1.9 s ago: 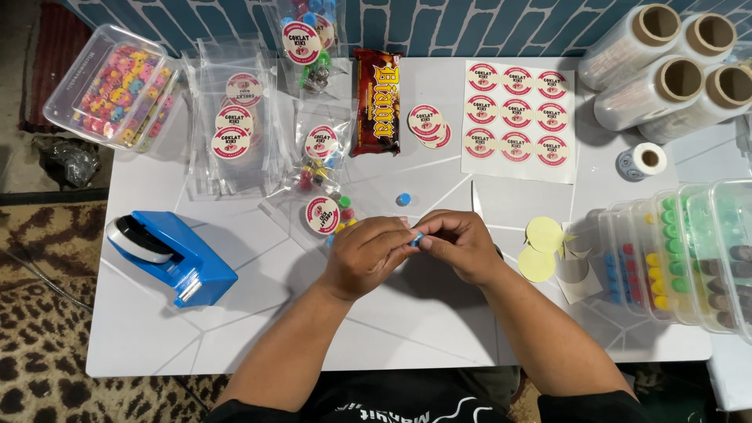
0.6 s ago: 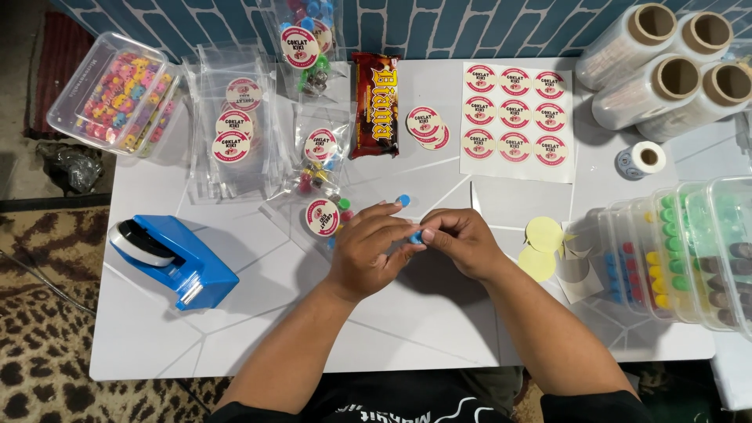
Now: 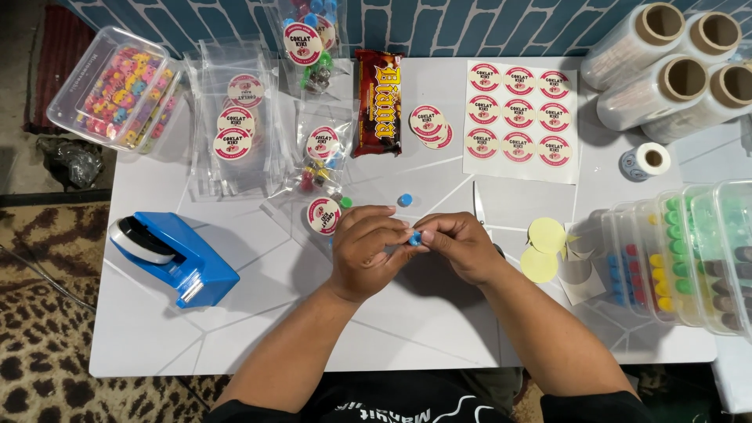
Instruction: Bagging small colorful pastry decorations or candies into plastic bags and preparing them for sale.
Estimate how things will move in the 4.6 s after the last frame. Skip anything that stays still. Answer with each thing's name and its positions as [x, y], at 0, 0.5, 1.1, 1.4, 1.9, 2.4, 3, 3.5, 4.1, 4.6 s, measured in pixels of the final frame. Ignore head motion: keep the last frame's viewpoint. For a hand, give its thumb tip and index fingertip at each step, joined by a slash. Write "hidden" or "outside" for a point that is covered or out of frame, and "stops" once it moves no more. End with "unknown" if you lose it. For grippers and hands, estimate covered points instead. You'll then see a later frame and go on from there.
left hand: [421, 238]/[413, 233] [409, 234]/[416, 229] [405, 228]/[413, 227] [408, 237]/[413, 239] [398, 228]/[410, 244] [413, 243]/[411, 251] [416, 235]/[418, 255] [415, 237]/[414, 246] [419, 241]/[413, 249] [420, 244]/[414, 250]
right hand: [421, 232]/[410, 243] [417, 239]/[413, 228] [418, 241]/[426, 224] [414, 243]/[420, 233] [411, 245]/[415, 231] [409, 250]/[418, 240] [412, 251]/[428, 243] [412, 243]/[413, 232] stops

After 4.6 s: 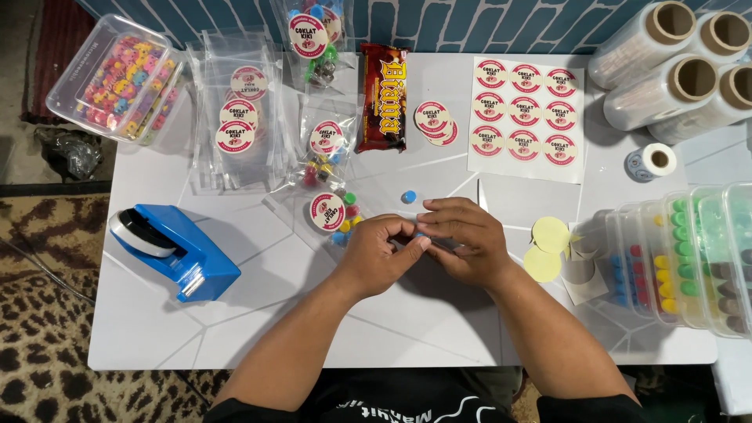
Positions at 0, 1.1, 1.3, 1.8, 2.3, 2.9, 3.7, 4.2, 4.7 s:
left hand: [425, 240]/[419, 246] [423, 241]/[417, 246] [419, 236]/[411, 244] [413, 231]/[413, 236] [428, 239]/[427, 229] [435, 246]/[428, 224] [435, 255]/[426, 238] [432, 246]/[419, 224] [422, 291]/[391, 233]
right hand: [415, 241]/[421, 229] [414, 245]/[428, 234] [413, 248]/[422, 230] [423, 243]/[429, 227] [428, 238]/[422, 235] [432, 229]/[420, 241] [425, 230]/[423, 260] [428, 228]/[425, 250] [432, 226]/[419, 239]

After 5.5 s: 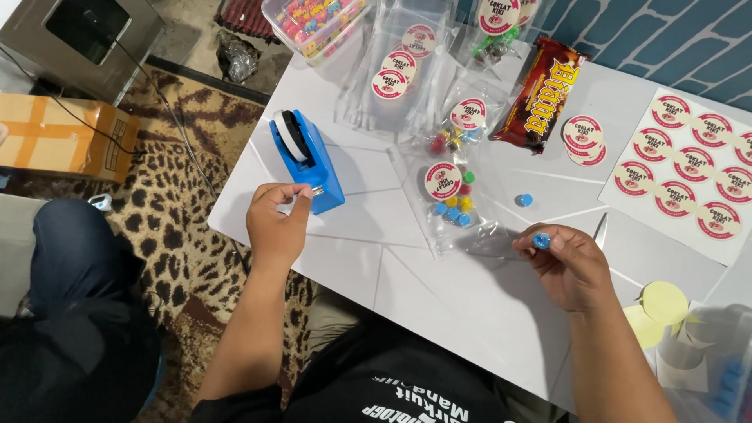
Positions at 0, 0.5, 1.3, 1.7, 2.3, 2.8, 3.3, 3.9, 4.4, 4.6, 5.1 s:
small blue candy: [541, 241] [539, 243] [536, 241] [535, 240] [534, 241] [536, 235] [540, 234] [538, 226] stops
left hand: [309, 194]/[307, 191] [299, 195]/[301, 196] [306, 207]/[311, 207] [308, 206]/[313, 208] [318, 204]/[318, 216] [389, 219]/[391, 221] [537, 223]/[532, 228] [527, 228]/[523, 236] [529, 236]/[525, 240] stops
right hand: [553, 239]/[529, 244] [551, 240]/[528, 245] [547, 239]/[526, 243] [547, 239]/[525, 242] [544, 241]/[524, 242] [549, 239]/[527, 240] [553, 236]/[533, 235] [544, 231]/[527, 226] [537, 228]/[525, 221] stops

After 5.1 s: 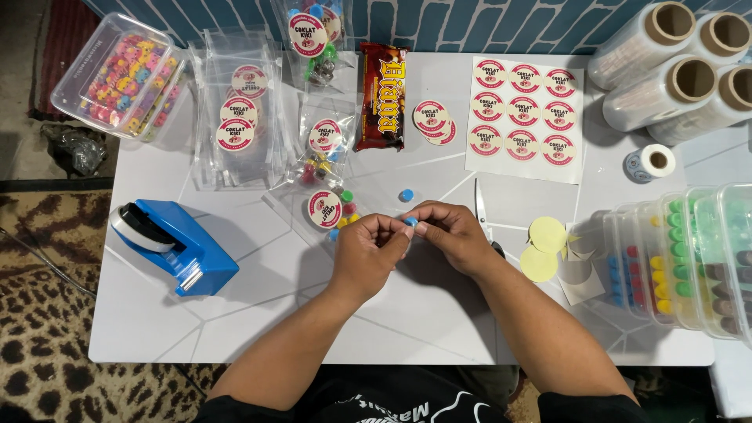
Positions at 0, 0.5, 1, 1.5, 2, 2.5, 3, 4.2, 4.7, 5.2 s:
left hand: [407, 234]/[408, 236] [408, 232]/[408, 232] [411, 227]/[404, 233] [417, 235]/[413, 220] [424, 235]/[423, 215] [428, 239]/[422, 217] [418, 233]/[418, 213] [420, 237]/[420, 223] [418, 233]/[418, 223] [413, 230]/[415, 224]
right hand: [414, 226]/[404, 223] [414, 227]/[404, 225] [418, 227]/[406, 228] [421, 222]/[408, 228] [424, 221]/[412, 236] [416, 221]/[422, 245] [435, 210]/[407, 234] [416, 226]/[415, 245] [430, 212]/[414, 241] [421, 225]/[406, 235]

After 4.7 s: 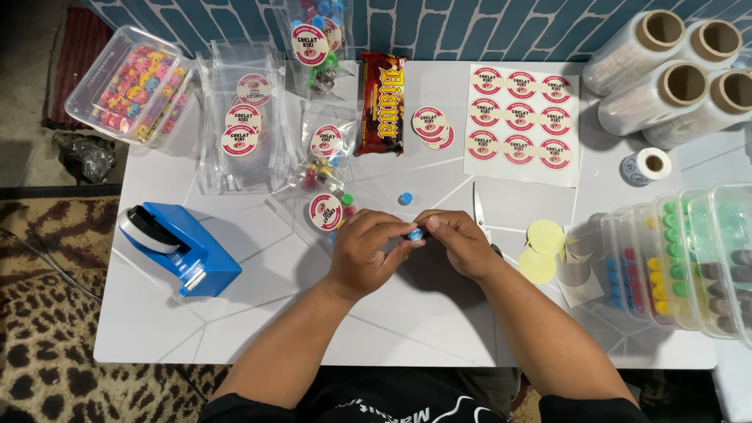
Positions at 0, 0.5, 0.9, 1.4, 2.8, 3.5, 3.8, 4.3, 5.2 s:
small blue candy: [415, 234] [416, 233] [417, 231] [433, 222] [396, 240] [411, 229] [395, 240] [396, 220] [380, 215]
clear labeled bag of colorful candies: [330, 215] [330, 215] [330, 215] [330, 215] [349, 233] [356, 205] [346, 209] [362, 212] [349, 213]
left hand: [416, 236]/[415, 226] [411, 233]/[412, 227] [405, 232]/[412, 215] [348, 297]/[382, 216] [338, 268]/[312, 237] [311, 200]/[358, 159] [309, 204]/[345, 175] [331, 210]/[360, 179] [314, 208]/[348, 176]
right hand: [427, 215]/[412, 244] [419, 229]/[405, 239] [414, 241]/[415, 225] [443, 231]/[437, 215] [397, 248]/[398, 237] [414, 237]/[413, 231] [394, 251]/[398, 235] [397, 222]/[416, 239] [394, 243]/[401, 238]

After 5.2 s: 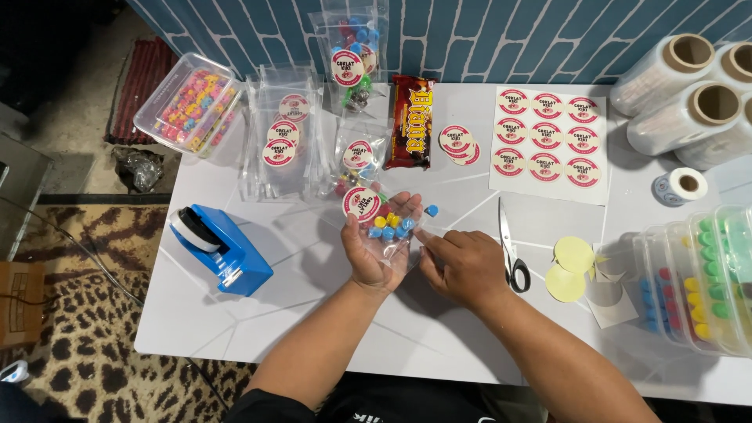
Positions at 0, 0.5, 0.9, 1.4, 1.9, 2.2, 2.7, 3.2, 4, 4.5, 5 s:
small blue candy: [408, 223] [405, 219] [383, 208] [384, 209] [394, 213] [408, 223] [402, 218] [410, 221] [402, 215] [411, 220] [410, 224]
small blue candy: [431, 210] [431, 210] [431, 210] [434, 220] [413, 246] [405, 241] [399, 231] [408, 234] [397, 227] stops
clear labeled bag of colorful candies: [378, 220] [378, 220] [356, 214] [357, 214] [367, 220] [384, 223] [377, 220] [386, 222] [377, 217] [386, 220] [387, 220]
left hand: [347, 213]/[378, 186] [347, 214]/[379, 186] [324, 211]/[357, 183] [325, 209]/[358, 185] [342, 214]/[372, 193] [356, 216]/[389, 194] [342, 213]/[377, 188] [353, 214]/[389, 188] [332, 210]/[387, 188] [345, 209]/[397, 187] [348, 209]/[401, 191]
right hand: [420, 250]/[427, 246] [420, 255]/[421, 239] [461, 225]/[453, 208] [438, 227]/[437, 216] [411, 254]/[410, 239] [407, 257]/[410, 246] [407, 260]/[405, 249] [418, 251]/[416, 248] [419, 264]/[404, 251] [412, 271]/[413, 270] [409, 272]/[416, 270]

